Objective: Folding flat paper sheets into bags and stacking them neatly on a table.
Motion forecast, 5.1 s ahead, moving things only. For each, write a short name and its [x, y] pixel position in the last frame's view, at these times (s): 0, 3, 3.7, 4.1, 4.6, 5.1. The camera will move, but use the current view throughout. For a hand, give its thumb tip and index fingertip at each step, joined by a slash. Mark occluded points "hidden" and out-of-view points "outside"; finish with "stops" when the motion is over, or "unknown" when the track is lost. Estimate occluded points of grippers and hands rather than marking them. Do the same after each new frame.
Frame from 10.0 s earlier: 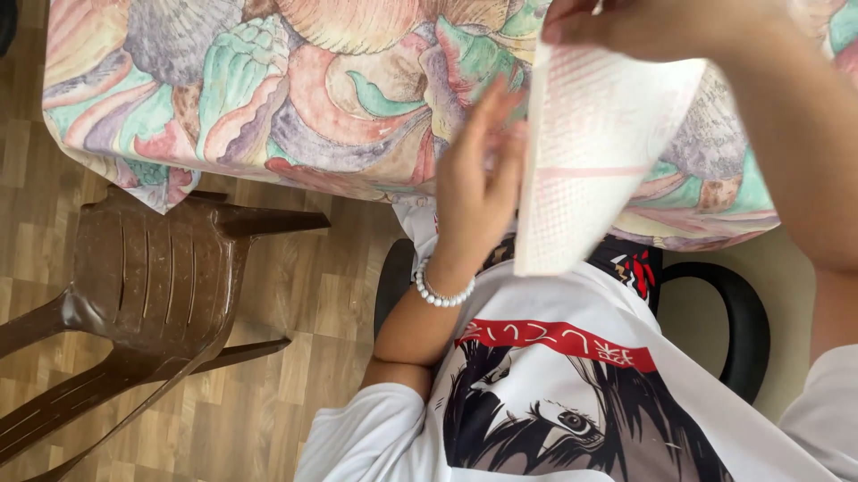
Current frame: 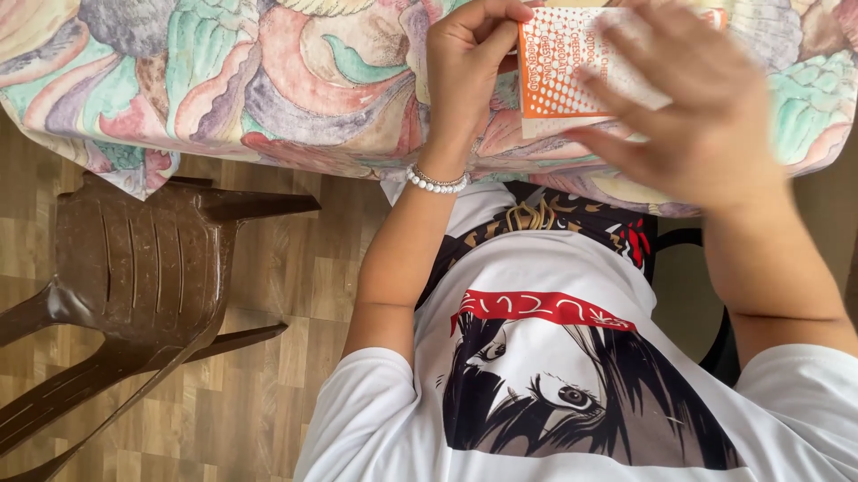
orange and white Waffle Haus paper bag sheet: [617, 64] [590, 55] stops
right hand: [581, 117]/[601, 68] [554, 106]/[525, 112] [543, 103]/[531, 108] [582, 88]/[567, 101] [589, 85]/[571, 102] [582, 93]/[575, 94]

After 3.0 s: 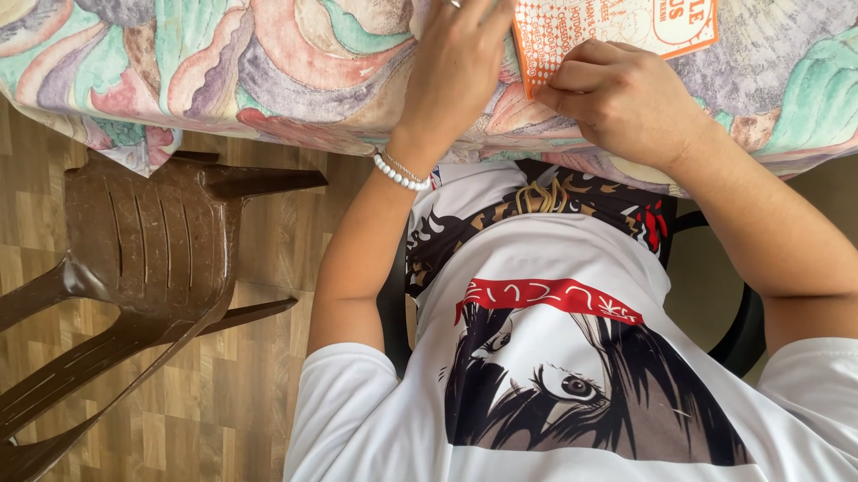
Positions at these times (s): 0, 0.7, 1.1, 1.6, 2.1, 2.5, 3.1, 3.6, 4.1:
right hand: [571, 84]/[539, 91] [559, 82]/[545, 87] [604, 64]/[586, 79] [612, 61]/[591, 79] [603, 69]/[595, 71] [558, 25]/outside outside [633, 40]/[633, 6] [698, 40]/[668, 40]

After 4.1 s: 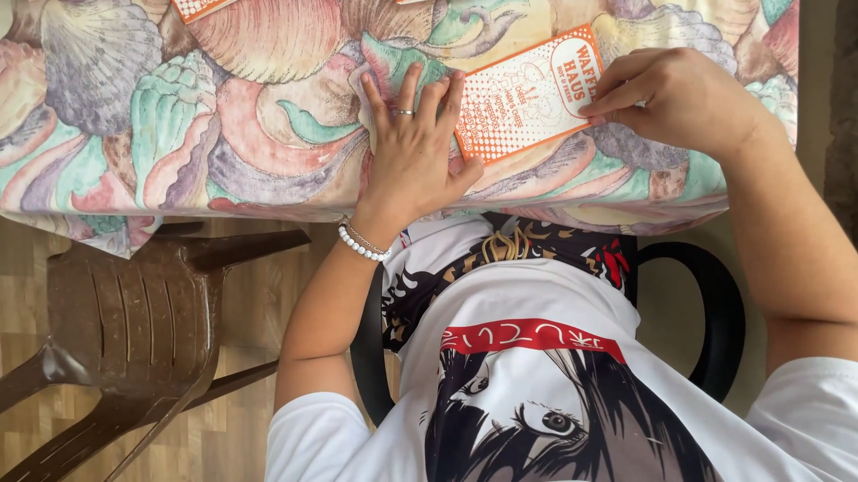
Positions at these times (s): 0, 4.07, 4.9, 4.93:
orange and white Waffle Haus paper bag sheet: [528, 98] outside stops
right hand: [609, 111]/[583, 114] outside outside outside

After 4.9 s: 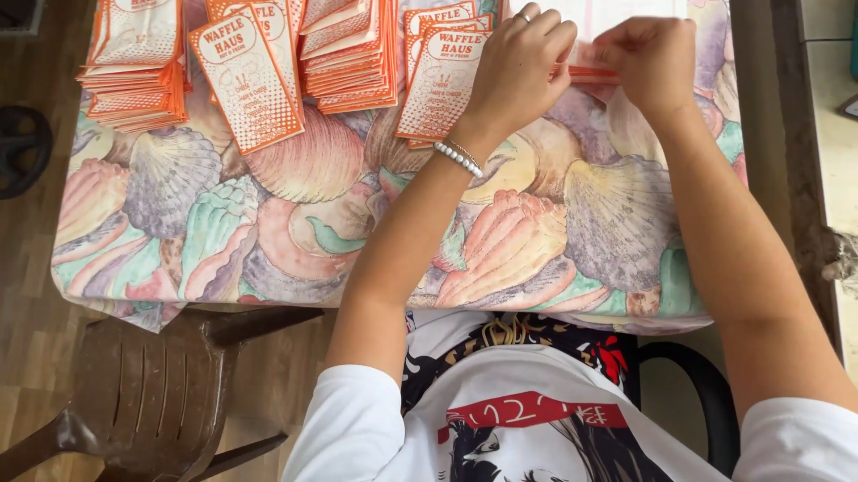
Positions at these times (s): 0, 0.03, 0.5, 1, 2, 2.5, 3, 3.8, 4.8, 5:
white Waffle Haus printed paper sheet: [590, 24] [589, 24] [590, 29] [596, 33] [606, 49] [589, 56] [586, 68] [534, 188] [546, 177] [541, 174]
left hand: [555, 64]/[555, 62] [559, 67]/[559, 62] [551, 52]/[560, 62] [552, 38]/[567, 28] [549, 65]/[564, 71] [560, 63]/[556, 64] [490, 87]/[508, 74] [463, 189]/[463, 166] [439, 183]/[433, 152] [437, 186]/[441, 165]
right hand: [589, 47]/[597, 49] [590, 42]/[601, 44] [600, 50]/[594, 45] [607, 34]/[614, 57] unknown

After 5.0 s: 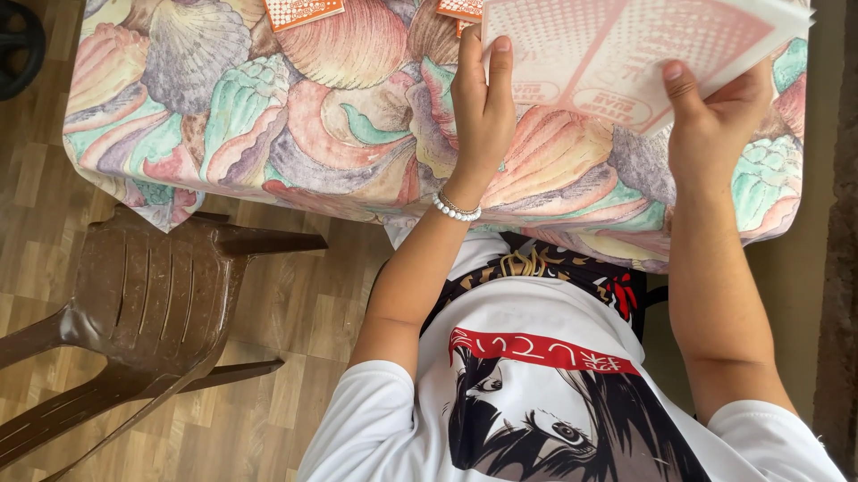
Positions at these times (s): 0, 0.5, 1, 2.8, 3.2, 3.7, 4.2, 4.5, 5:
white Waffle Haus printed paper sheet: [610, 47] [611, 46] [610, 41] [594, 98] [578, 157] stops
left hand: [502, 43]/[507, 21] [501, 43]/[506, 25] [502, 48]/[510, 40] [507, 106]/[515, 123] [499, 88]/[509, 81] [498, 88]/[513, 82] [497, 94]/[483, 116] [494, 97]/[479, 120] [494, 91]/[477, 113]
right hand: [669, 61]/[713, 28] [669, 49]/[710, 32] [664, 52]/[716, 26] [668, 19]/[654, 40] [572, 80]/[568, 80] [581, 79]/[564, 85] [554, 94]/[572, 103] [566, 94]/[551, 94] [570, 100]/[541, 98]

